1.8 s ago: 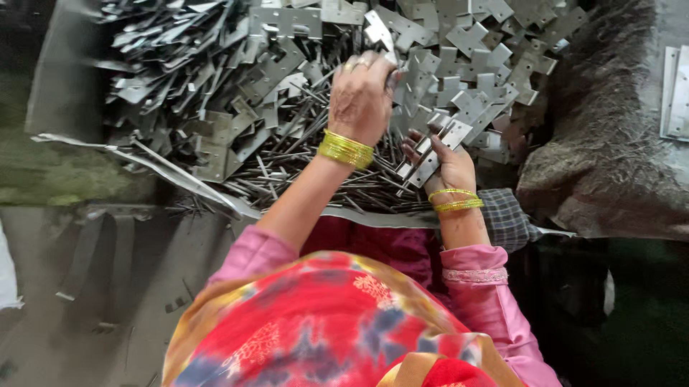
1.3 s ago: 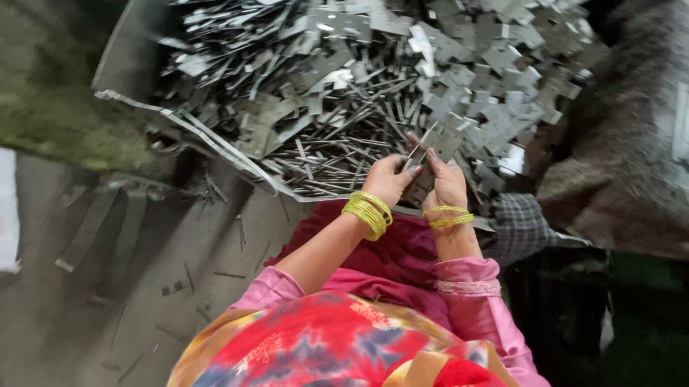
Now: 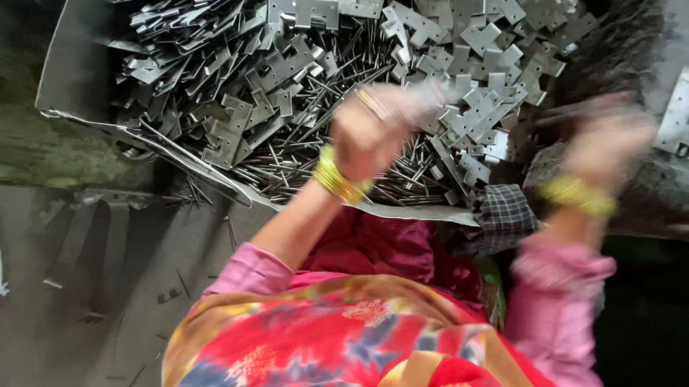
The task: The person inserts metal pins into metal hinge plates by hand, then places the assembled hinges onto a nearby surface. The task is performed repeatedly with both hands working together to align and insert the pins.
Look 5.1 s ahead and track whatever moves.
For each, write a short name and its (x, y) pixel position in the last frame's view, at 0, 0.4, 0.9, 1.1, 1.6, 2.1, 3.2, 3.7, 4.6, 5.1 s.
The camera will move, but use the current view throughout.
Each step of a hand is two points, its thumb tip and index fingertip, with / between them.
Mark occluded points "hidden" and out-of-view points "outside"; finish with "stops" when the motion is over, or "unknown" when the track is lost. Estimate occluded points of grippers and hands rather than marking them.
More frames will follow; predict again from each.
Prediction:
steel hinge plate: (422, 99) (427, 113) (488, 125) (506, 159) (440, 146) (386, 132) (686, 95) hidden hidden hidden
metal hinge pin: hidden hidden hidden (482, 164) (434, 162) hidden hidden hidden hidden hidden
steel hinge plate: hidden hidden hidden hidden (417, 157) (365, 155) outside hidden hidden hidden
steel hinge plate: hidden hidden hidden hidden hidden hidden (353, 132) (443, 161) (613, 115) (429, 175)
metal hinge pin: hidden hidden hidden hidden hidden hidden hidden hidden (524, 124) (408, 184)
left hand: (412, 103)/(426, 98) (361, 180)/(363, 167) (400, 102)/(391, 94) (424, 91)/(403, 78) (415, 129)/(413, 113) (362, 170)/(358, 164) (337, 117)/(339, 106) (416, 204)/(428, 196) (392, 102)/(392, 99) (365, 157)/(367, 151)
right hand: (584, 106)/(549, 101) (406, 120)/(404, 117) (479, 112)/(475, 117) (518, 138)/(505, 135) (445, 140)/(424, 134) (371, 147)/(389, 122) outside (482, 147)/(437, 146) (546, 131)/(560, 126) (425, 166)/(417, 158)

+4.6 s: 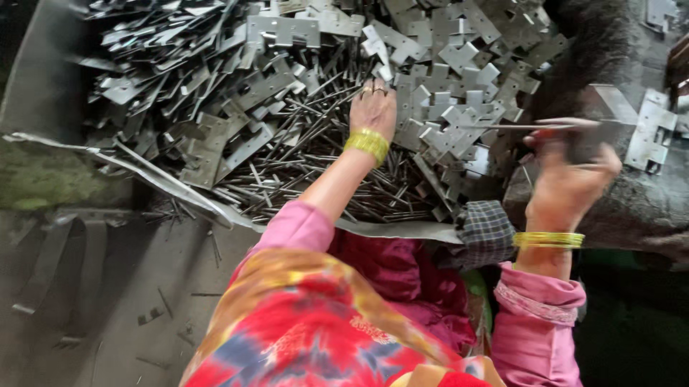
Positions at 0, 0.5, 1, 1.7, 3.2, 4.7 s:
steel hinge plate: (603, 120) (422, 175) (415, 180) (382, 169) hidden hidden
metal hinge pin: (517, 127) (401, 184) (404, 188) hidden hidden hidden
steel hinge plate: hidden (355, 160) (379, 153) (359, 185) hidden hidden
steel hinge plate: hidden hidden hidden hidden (411, 126) (468, 172)
left hand: (386, 102)/(387, 99) (359, 157)/(361, 150) (362, 157)/(360, 147) (362, 187)/(365, 160) (398, 146)/(404, 126) (393, 120)/(385, 115)
right hand: (538, 134)/(551, 130) (418, 167)/(411, 159) (416, 166)/(406, 161) (387, 173)/(392, 149) (504, 127)/(478, 128) (468, 149)/(460, 140)

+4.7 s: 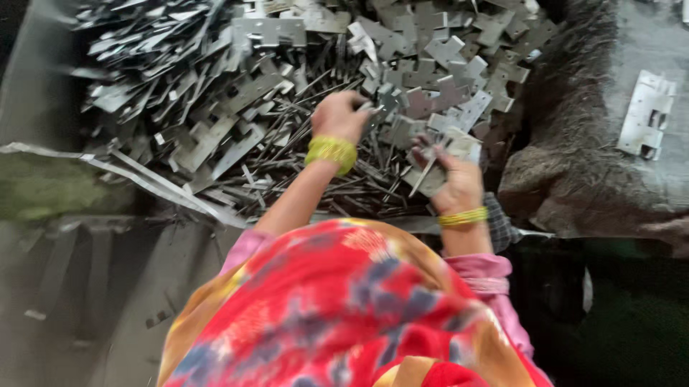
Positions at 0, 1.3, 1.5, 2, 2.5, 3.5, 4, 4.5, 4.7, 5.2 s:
steel hinge plate: (444, 161) (571, 78) (628, 46) (655, 52) (655, 52) (655, 52) (655, 52) (655, 52) hidden hidden
steel hinge plate: (368, 112) (609, 62) (660, 36) (674, 52) (674, 52) (674, 52) (674, 52) hidden hidden hidden
steel hinge plate: hidden (282, 69) (287, 69) (415, 173) (378, 165) (442, 161) (419, 172) (393, 186) (393, 174) (365, 198)
metal hinge pin: hidden hidden hidden hidden hidden (433, 179) (402, 164) (387, 159) (380, 156) hidden
steel hinge plate: hidden hidden hidden hidden hidden (375, 127) (395, 175) (379, 182) (377, 167) (355, 197)
left hand: (371, 114)/(362, 109) (288, 82)/(275, 67) (288, 70)/(274, 65) (415, 131)/(412, 116) (319, 132)/(318, 126) (358, 122)/(354, 109) (394, 181)/(389, 159) (378, 156)/(367, 134) (378, 168)/(362, 150) (353, 191)/(356, 180)
right hand: (448, 139)/(440, 130) (587, 101)/(608, 105) (632, 61)/(679, 62) (427, 153)/(414, 142) (392, 165)/(395, 165) (449, 136)/(440, 135) (442, 146)/(412, 140) (397, 157)/(396, 150) (395, 155)/(383, 140) (377, 194)/(376, 175)

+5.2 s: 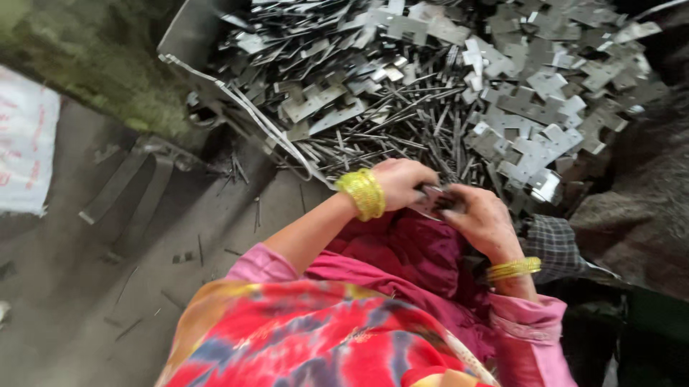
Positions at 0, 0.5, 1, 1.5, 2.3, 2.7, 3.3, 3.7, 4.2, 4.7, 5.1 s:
steel hinge plate: (437, 202) (640, 160) outside outside hidden hidden hidden hidden hidden hidden hidden
steel hinge plate: (428, 198) (673, 160) outside outside hidden hidden hidden hidden hidden hidden hidden
steel hinge plate: hidden (303, 100) (361, 118) (417, 113) (415, 161) (489, 118) outside (526, 206) (511, 203) (468, 168) (445, 205)
metal hinge pin: hidden hidden hidden hidden hidden hidden (648, 138) (516, 200) (503, 200) (451, 158) hidden
steel hinge plate: hidden hidden hidden hidden hidden hidden hidden hidden (476, 142) (441, 178) (445, 191)
left hand: (423, 193)/(429, 184) (309, 124)/(307, 121) (349, 125)/(342, 119) (404, 139)/(401, 130) (403, 160)/(410, 150) (414, 176)/(432, 159) (477, 139)/(482, 135) (470, 154)/(486, 130) (457, 137)/(458, 126) (444, 183)/(436, 163) (431, 195)/(438, 184)
right hand: (445, 203)/(449, 184) (631, 194)/(655, 196) outside outside (430, 173)/(437, 148) (462, 124)/(459, 122) (625, 141)/(641, 144) (536, 188)/(528, 178) (510, 188)/(507, 175) (461, 162)/(454, 151) (460, 206)/(457, 187)

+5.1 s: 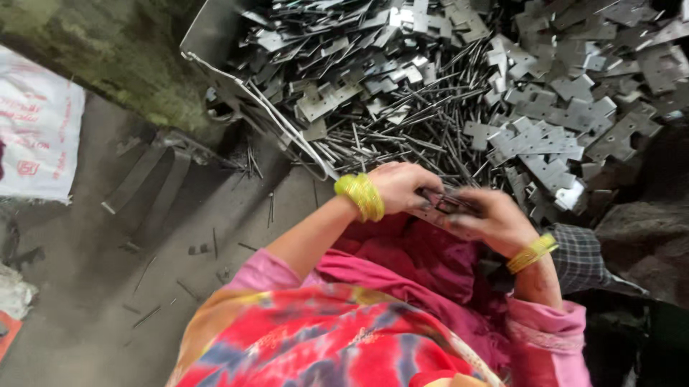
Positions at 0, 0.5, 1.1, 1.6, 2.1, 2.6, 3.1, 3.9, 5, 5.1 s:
steel hinge plate: (439, 213) (625, 160) hidden hidden hidden hidden hidden hidden hidden hidden
steel hinge plate: (439, 199) (663, 155) hidden hidden hidden hidden hidden hidden hidden hidden
steel hinge plate: hidden (302, 102) (458, 147) (482, 161) (607, 185) (497, 189) (445, 195) hidden (461, 193) (467, 195)
metal hinge pin: hidden hidden hidden hidden (539, 184) (476, 178) (431, 189) hidden (455, 187) (457, 191)
steel hinge plate: (481, 134) (481, 134) (481, 134) (481, 134) (482, 128) (443, 146) (391, 174) (385, 175) stops
left hand: (425, 203)/(433, 191) (299, 135)/(277, 115) (440, 180)/(422, 143) (423, 177)/(417, 158) (479, 168)/(470, 145) (420, 148)/(412, 138) (371, 173)/(366, 165) (367, 174)/(361, 170) (364, 176)/(362, 163) (367, 173)/(363, 157)
right hand: (454, 214)/(451, 195) (637, 184)/(648, 179) (599, 141)/(585, 145) (492, 174)/(500, 173) (551, 177)/(562, 178) (503, 171)/(502, 167) (456, 180)/(440, 172) (441, 172)/(443, 165) (467, 172)/(462, 167) (470, 172)/(464, 166)

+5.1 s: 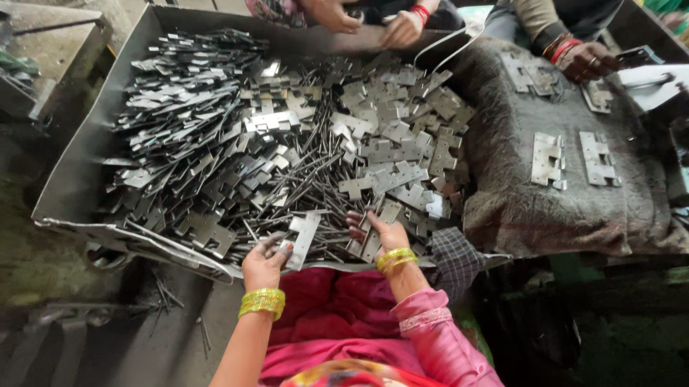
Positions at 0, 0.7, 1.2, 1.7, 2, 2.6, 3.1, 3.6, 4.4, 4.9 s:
steel hinge plate: (377, 230) (365, 230) (347, 244) (368, 231) (365, 223) (352, 228) (393, 221) (425, 220) (508, 108) (505, 112)
metal hinge pin: (368, 230) (357, 217) hidden hidden hidden hidden hidden hidden hidden hidden
steel hinge plate: (303, 239) (344, 233) (337, 241) (361, 228) (360, 219) (351, 222) (393, 215) (438, 214) (520, 105) (516, 113)
steel hinge plate: hidden hidden hidden hidden hidden (219, 160) (325, 191) (333, 188) (322, 219) (330, 228)
left hand: (290, 246)/(283, 234) (355, 240)/(340, 228) (328, 245)/(334, 233) (273, 185)/(273, 179) (242, 144)/(242, 130) (227, 167)/(232, 156) (328, 199)/(337, 192) (340, 188)/(336, 179) (321, 226)/(317, 215) (329, 232)/(328, 219)
right hand: (371, 212)/(364, 209) (367, 215)/(357, 214) (358, 251)/(356, 225) (374, 238)/(375, 224) (372, 233)/(371, 221) (372, 245)/(368, 226) (401, 232)/(407, 218) (431, 234)/(436, 221) (517, 116)/(539, 109) (504, 157)/(539, 150)

